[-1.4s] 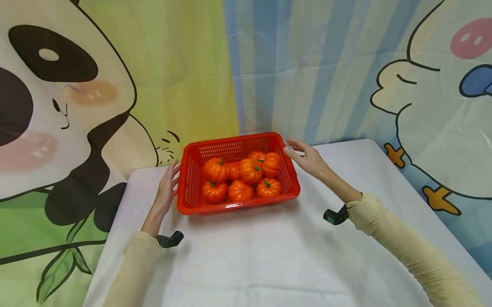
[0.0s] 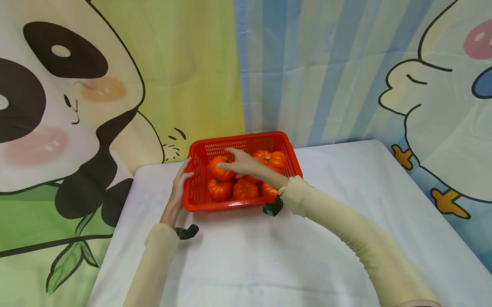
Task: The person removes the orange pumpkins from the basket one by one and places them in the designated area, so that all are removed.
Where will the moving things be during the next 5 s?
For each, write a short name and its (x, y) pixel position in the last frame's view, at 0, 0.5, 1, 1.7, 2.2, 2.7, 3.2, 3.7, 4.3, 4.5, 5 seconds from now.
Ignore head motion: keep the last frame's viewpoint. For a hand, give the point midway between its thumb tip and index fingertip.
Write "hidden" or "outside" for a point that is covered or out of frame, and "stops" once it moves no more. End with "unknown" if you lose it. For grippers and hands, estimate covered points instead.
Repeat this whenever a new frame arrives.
small orange pumpkin: (221, 167) (220, 167) (220, 168) (223, 164) (239, 156) (256, 159) (271, 161) (297, 148) (318, 148) (317, 150) (312, 152)
right hand: (219, 157) (215, 159) (214, 163) (219, 157) (234, 152) (254, 155) (269, 156) (296, 143) (315, 146) (316, 147) (310, 150)

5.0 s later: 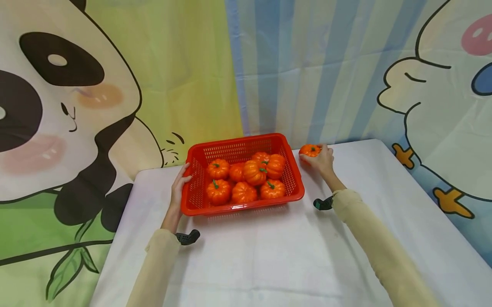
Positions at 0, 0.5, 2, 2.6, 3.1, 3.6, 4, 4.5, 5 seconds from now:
right hand: (309, 151) (308, 153) (284, 166) (271, 172) (262, 172) (250, 165) (248, 168) (246, 167) (250, 163)

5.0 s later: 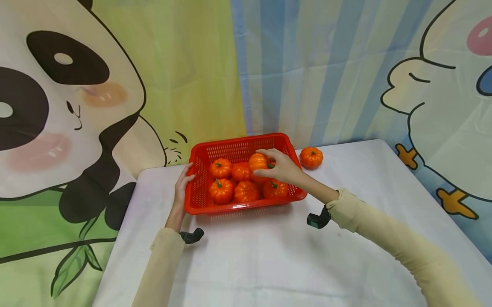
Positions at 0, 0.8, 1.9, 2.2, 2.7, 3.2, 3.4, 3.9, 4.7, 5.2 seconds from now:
small orange pumpkin: (261, 165) (290, 159) (334, 154) (335, 154) (338, 153) (341, 151) (341, 149) (338, 150) stops
right hand: (254, 162) (283, 155) (332, 148) (333, 148) (340, 148) (342, 146) (341, 145) (340, 148) (338, 151) (306, 140)

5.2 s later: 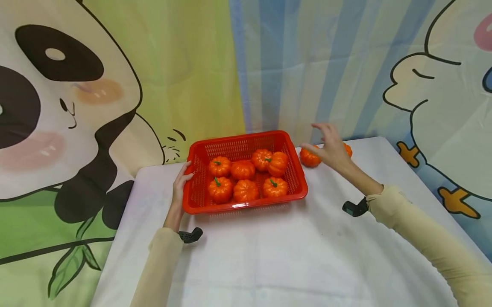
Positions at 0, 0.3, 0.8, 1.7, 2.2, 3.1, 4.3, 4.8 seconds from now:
small orange pumpkin: (245, 191) (245, 191) (245, 191) (241, 192) (242, 192) (254, 167) (327, 137) (351, 137)
right hand: (306, 138) (261, 170) (239, 185) (232, 195) (234, 196) (247, 166) (323, 133) (350, 135)

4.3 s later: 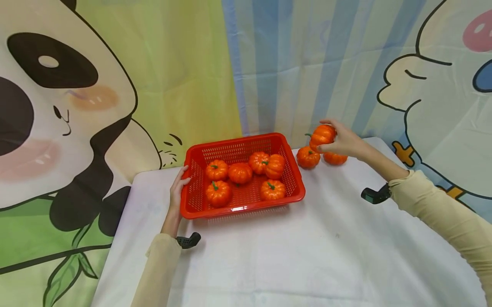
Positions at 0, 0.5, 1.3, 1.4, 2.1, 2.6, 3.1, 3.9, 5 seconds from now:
small orange pumpkin: (323, 138) (347, 138) (369, 142) (369, 144) (363, 150) (365, 154) stops
small orange pumpkin: (272, 190) (272, 190) (272, 190) (272, 190) (272, 190) (272, 190) (272, 190) (271, 190) (254, 191)
right hand: (319, 134) (346, 136) (371, 143) (371, 145) (366, 150) (355, 146) (314, 177) (269, 190) (249, 195)

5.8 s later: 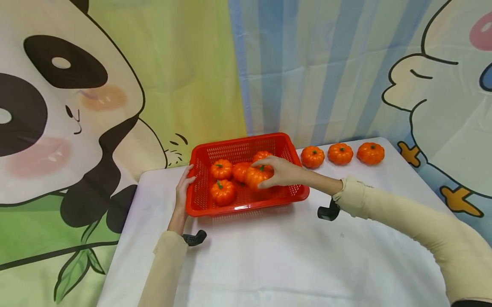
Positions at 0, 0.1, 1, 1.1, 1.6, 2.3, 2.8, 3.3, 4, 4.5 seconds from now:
small orange pumpkin: (258, 177) (262, 176) (299, 162) (305, 161) (324, 156) (321, 175) stops
right hand: (254, 178) (256, 176) (297, 157) (303, 157) (323, 154) (321, 173) (322, 169) (303, 162) (263, 179) (249, 179)

